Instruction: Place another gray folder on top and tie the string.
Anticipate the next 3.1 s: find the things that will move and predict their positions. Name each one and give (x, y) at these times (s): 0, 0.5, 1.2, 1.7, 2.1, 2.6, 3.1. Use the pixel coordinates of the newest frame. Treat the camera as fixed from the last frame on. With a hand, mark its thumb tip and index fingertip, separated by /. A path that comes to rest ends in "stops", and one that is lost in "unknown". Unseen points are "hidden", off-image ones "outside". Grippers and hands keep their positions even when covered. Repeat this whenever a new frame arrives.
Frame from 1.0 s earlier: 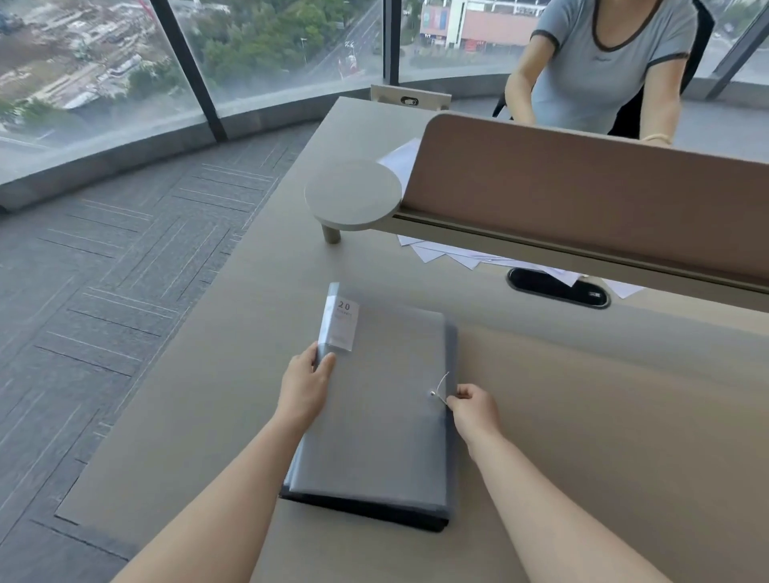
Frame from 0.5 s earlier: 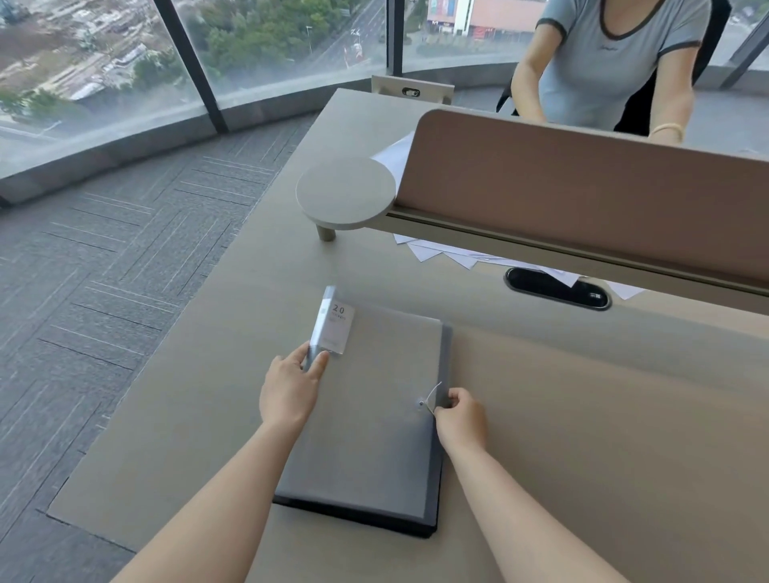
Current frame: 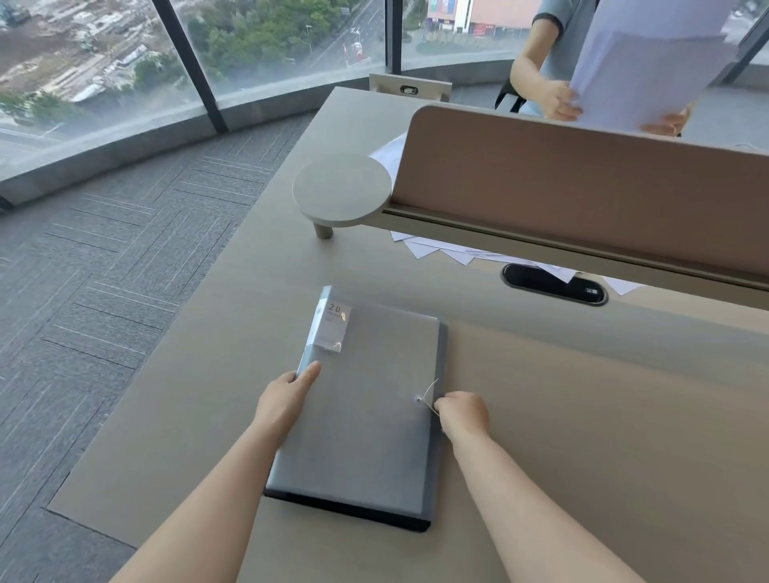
stack of gray folders with string ties: (363, 406) (348, 411) (344, 408) (313, 376) (275, 338) stops
left hand: (317, 363)/(314, 392) (304, 371)/(309, 385) (310, 371)/(311, 391) (272, 344)/(276, 356) (235, 306)/(235, 320) (233, 302)/(235, 317) (234, 302)/(237, 314)
right hand: (445, 419)/(449, 413) (425, 416)/(428, 413) (422, 400)/(425, 401) (394, 369)/(398, 363) (346, 338)/(348, 332) (338, 335)/(339, 330) (341, 340)/(339, 334)

